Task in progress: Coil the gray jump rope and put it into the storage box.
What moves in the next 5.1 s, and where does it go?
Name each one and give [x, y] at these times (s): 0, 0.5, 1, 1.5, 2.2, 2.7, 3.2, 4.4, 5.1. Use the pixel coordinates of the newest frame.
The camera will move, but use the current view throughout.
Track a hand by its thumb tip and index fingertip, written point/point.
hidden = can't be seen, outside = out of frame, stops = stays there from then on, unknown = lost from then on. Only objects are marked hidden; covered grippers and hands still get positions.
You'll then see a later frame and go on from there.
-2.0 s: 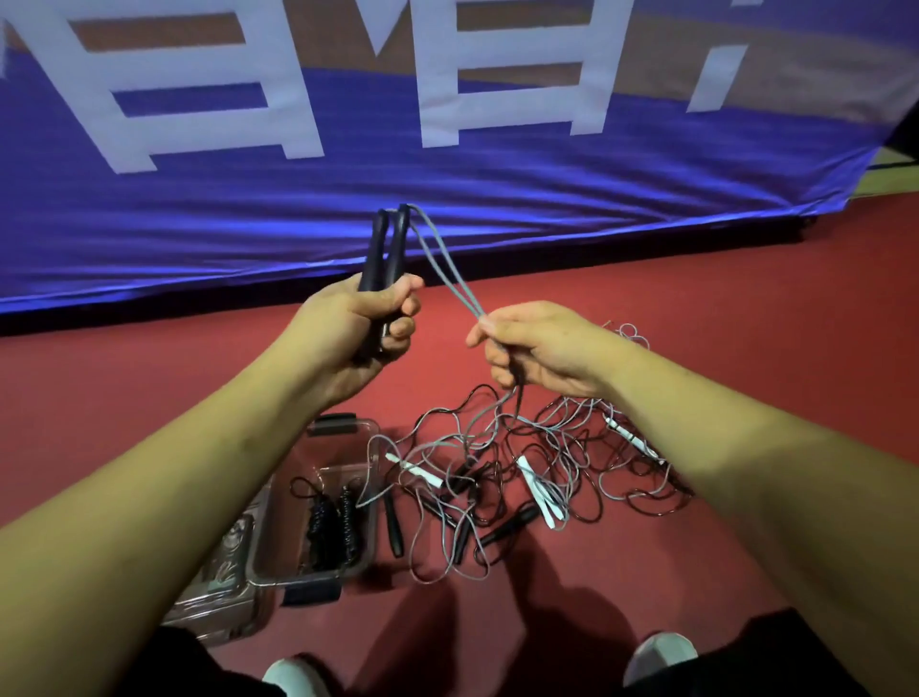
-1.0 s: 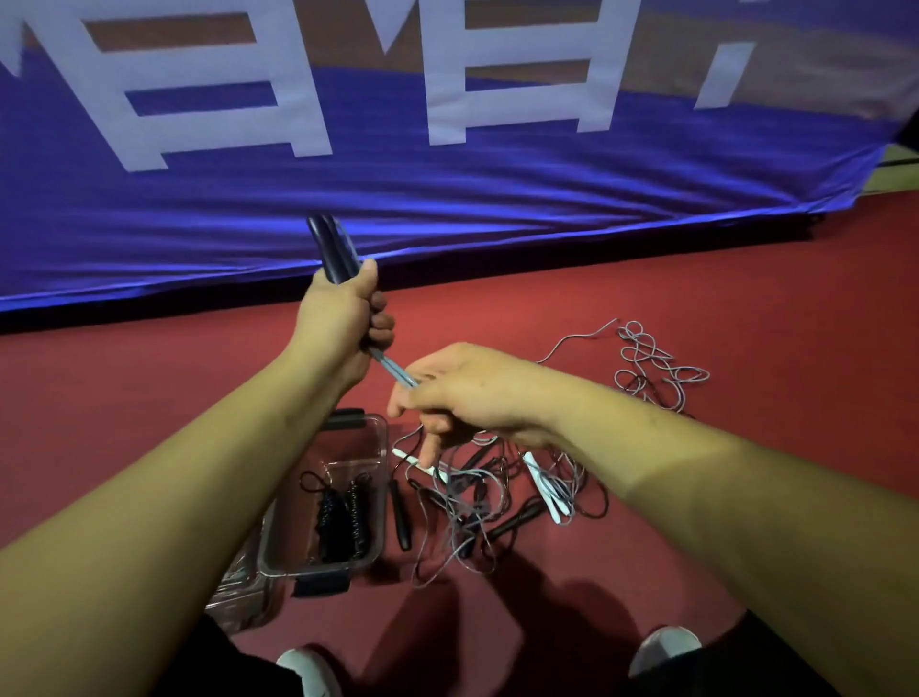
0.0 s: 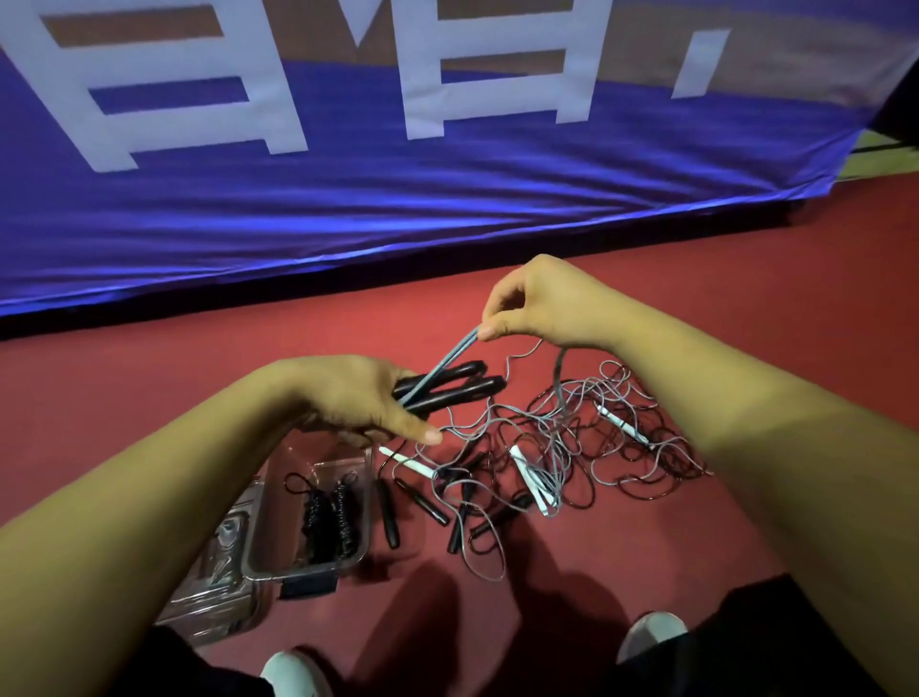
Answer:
gray jump rope with black handles: [416, 394] [400, 294] [313, 274] [428, 427] [415, 336] [369, 318] [360, 338] [422, 317] [385, 337]
left hand: [440, 446]/[423, 425] [418, 333]/[411, 320] [329, 295]/[322, 284] [417, 431]/[418, 422] [457, 356]/[427, 378] [400, 342]/[381, 324] [383, 366]/[376, 340] [427, 316]/[417, 323] [413, 360]/[397, 347]
right hand: [475, 336]/[484, 330] [436, 340]/[436, 366] [390, 385]/[383, 403] [436, 363]/[442, 371] [450, 370]/[453, 393] [444, 380]/[438, 385] [438, 343]/[437, 363] [447, 364]/[455, 398] [442, 356]/[442, 360]

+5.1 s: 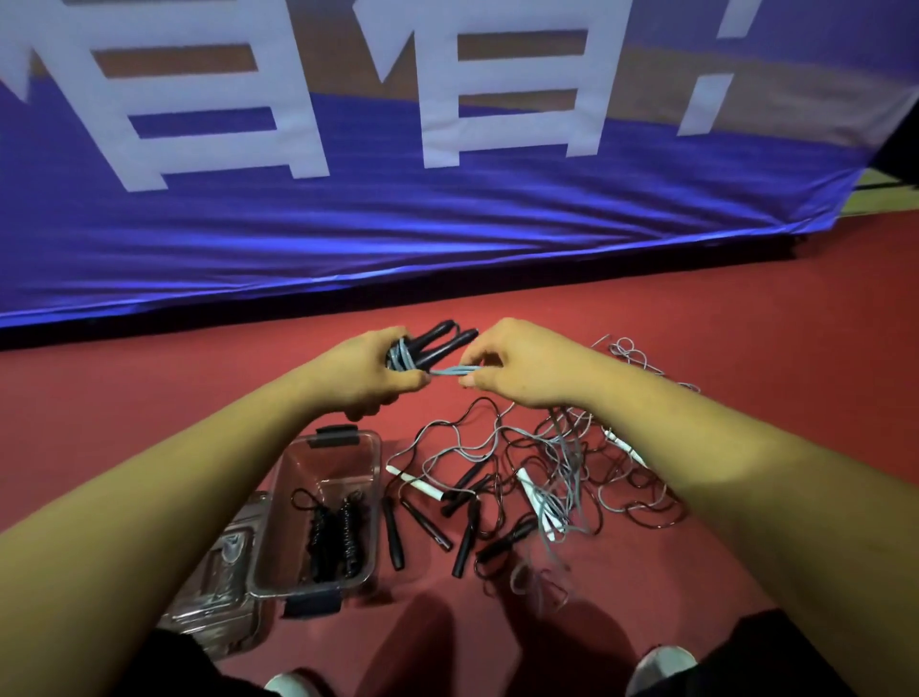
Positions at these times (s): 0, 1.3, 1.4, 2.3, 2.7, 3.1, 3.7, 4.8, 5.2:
gray jump rope with black handles: [405, 355] [436, 318] [421, 306] [449, 399] [451, 393] [430, 339] [423, 372] [415, 316] [399, 335]
left hand: [430, 378]/[416, 365] [447, 321]/[448, 324] [427, 305]/[427, 312] [487, 425]/[473, 397] [471, 412]/[469, 406] [446, 347]/[466, 326] [433, 387]/[434, 368] [437, 329]/[449, 322] [415, 358]/[404, 334]
right hand: [460, 374]/[460, 379] [452, 370]/[444, 385] [448, 373]/[442, 397] [475, 340]/[471, 341] [474, 336]/[474, 329] [459, 375]/[453, 376] [458, 367]/[462, 379] [459, 355]/[448, 372] [440, 369]/[449, 376]

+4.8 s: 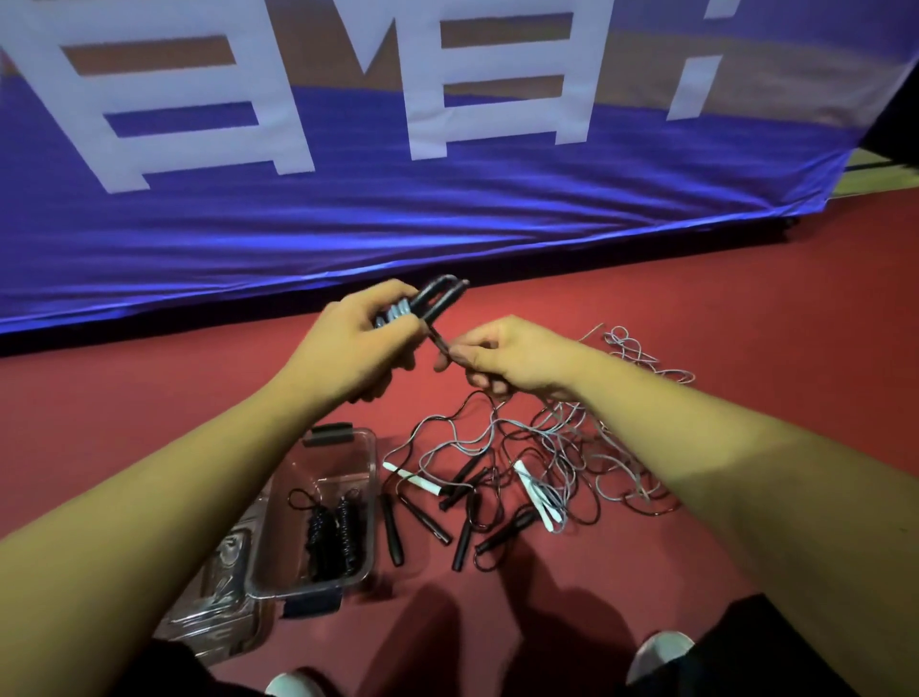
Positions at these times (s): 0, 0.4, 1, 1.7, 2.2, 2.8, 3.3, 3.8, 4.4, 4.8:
gray jump rope with black handles: [401, 312] [386, 332] [435, 382] [372, 307] [434, 391] [404, 323] [402, 346] [426, 361] [384, 312] [424, 386]
left hand: [423, 325]/[436, 318] [403, 355]/[391, 331] [473, 403]/[440, 404] [405, 316]/[395, 297] [474, 426]/[439, 406] [445, 329]/[445, 321] [425, 362]/[411, 331] [477, 380]/[455, 370] [423, 321]/[411, 297] [452, 414]/[451, 386]
right hand: [448, 350]/[437, 368] [428, 365]/[438, 373] [449, 341]/[453, 337] [435, 347]/[432, 373] [440, 347]/[453, 350] [451, 359]/[439, 375] [448, 362]/[459, 369] [447, 326]/[457, 330] [439, 332]/[442, 347] [435, 361]/[441, 361]

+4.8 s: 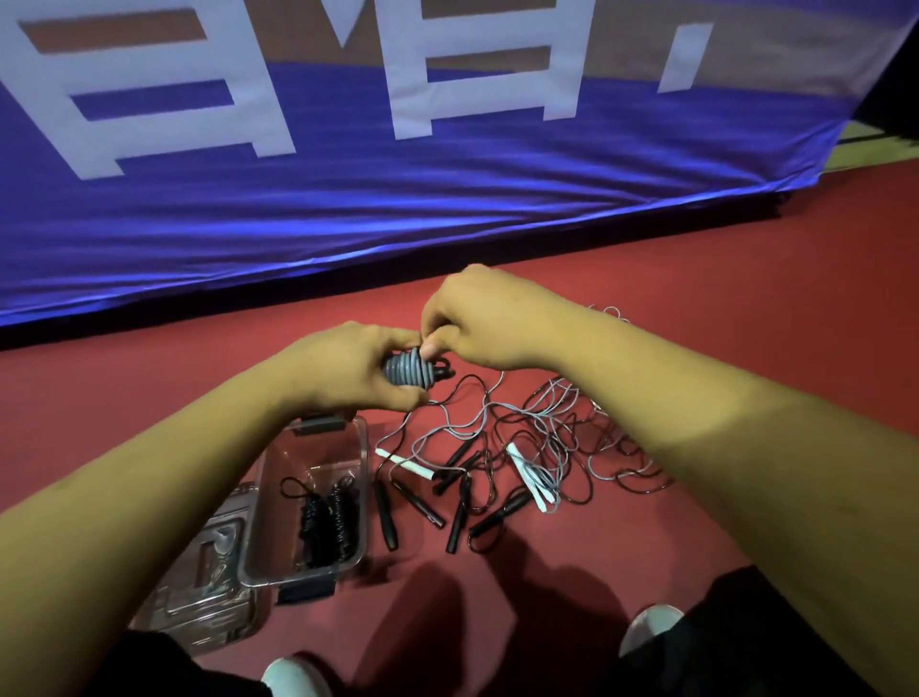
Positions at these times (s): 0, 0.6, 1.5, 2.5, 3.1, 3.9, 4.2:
gray jump rope with black handles: [406, 369] [384, 334] [403, 383] [409, 327] [393, 344] [387, 351] [388, 353]
left hand: [435, 397]/[434, 369] [415, 276]/[409, 292] [404, 409]/[422, 388] [447, 342]/[417, 315] [410, 287]/[422, 296] [401, 280]/[426, 292] [412, 286]/[435, 296]
right hand: [416, 343]/[423, 343] [437, 296]/[410, 290] [427, 386]/[427, 386] [416, 281]/[430, 310] [430, 282]/[448, 291] [414, 290]/[425, 284] [426, 280]/[426, 287]

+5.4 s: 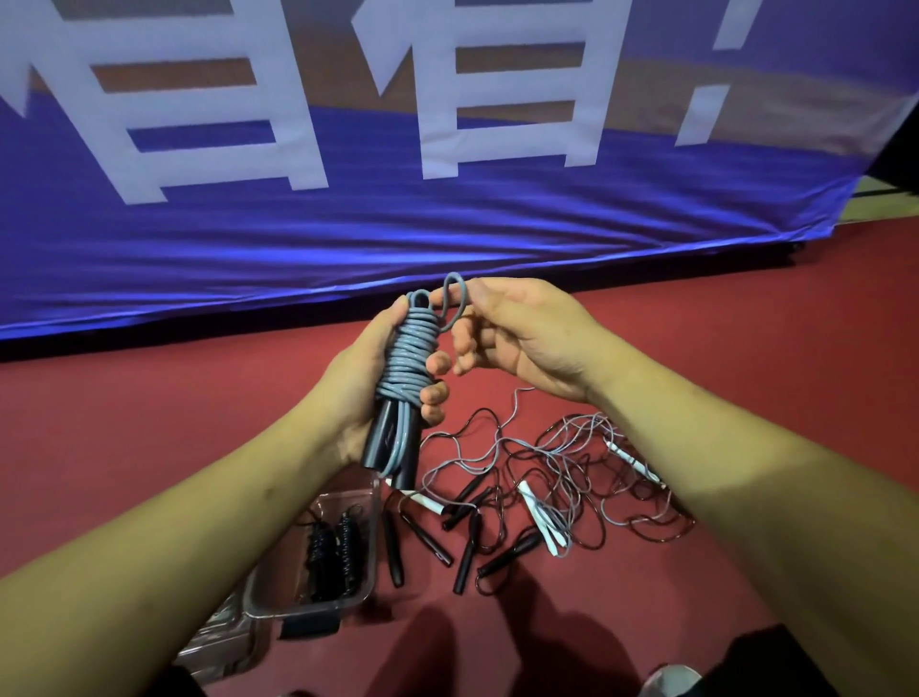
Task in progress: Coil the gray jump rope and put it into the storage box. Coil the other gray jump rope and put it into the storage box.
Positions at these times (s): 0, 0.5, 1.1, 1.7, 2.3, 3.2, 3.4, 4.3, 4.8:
gray jump rope with black handles: [406, 371] [405, 365] [403, 362] [420, 377] [407, 386] [389, 392] [389, 411] [320, 480] [345, 523]
left hand: [415, 299]/[452, 318] [413, 291]/[456, 312] [417, 289]/[454, 316] [441, 302]/[464, 341] [443, 311]/[461, 355] unknown
right hand: [464, 291]/[433, 307] [468, 275]/[448, 276] [443, 305]/[446, 295] [456, 330]/[463, 328] [442, 331]/[448, 322] [433, 327]/[422, 327] [429, 342]/[429, 348] [407, 449]/[405, 451] [414, 543]/[428, 533]

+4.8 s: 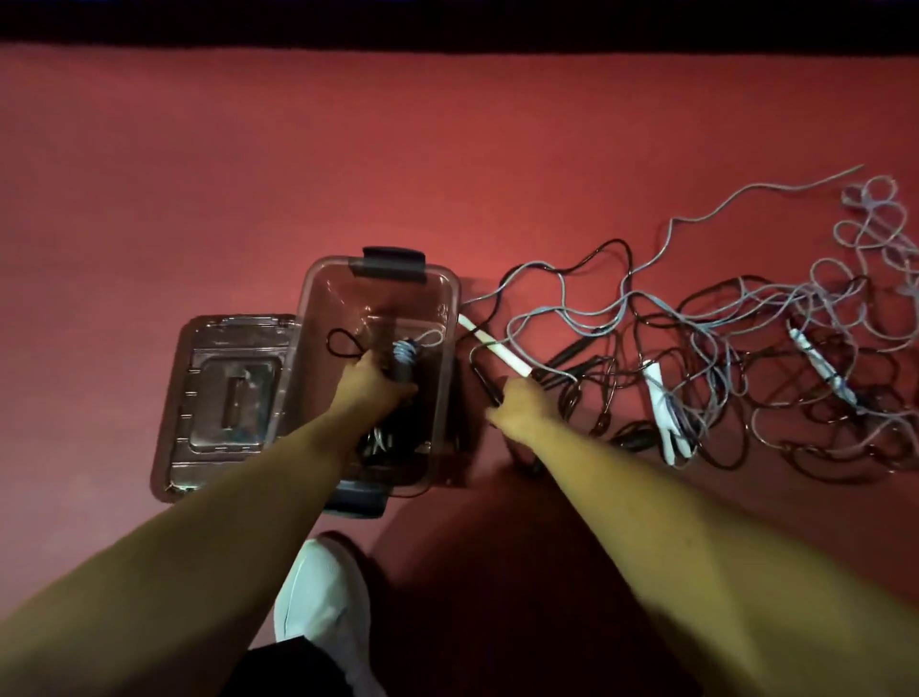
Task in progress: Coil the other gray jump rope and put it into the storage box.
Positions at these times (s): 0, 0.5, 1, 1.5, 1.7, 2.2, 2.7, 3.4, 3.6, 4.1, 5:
gray jump rope with black handles: [401, 377] [421, 406] stops
gray jump rope with black handles: [495, 395] [556, 322] hidden hidden hidden hidden hidden hidden hidden hidden hidden
left hand: [419, 394]/[395, 371] [502, 267]/[472, 303] outside unknown
right hand: [487, 411]/[504, 398] [547, 334]/[553, 327] outside outside outside unknown

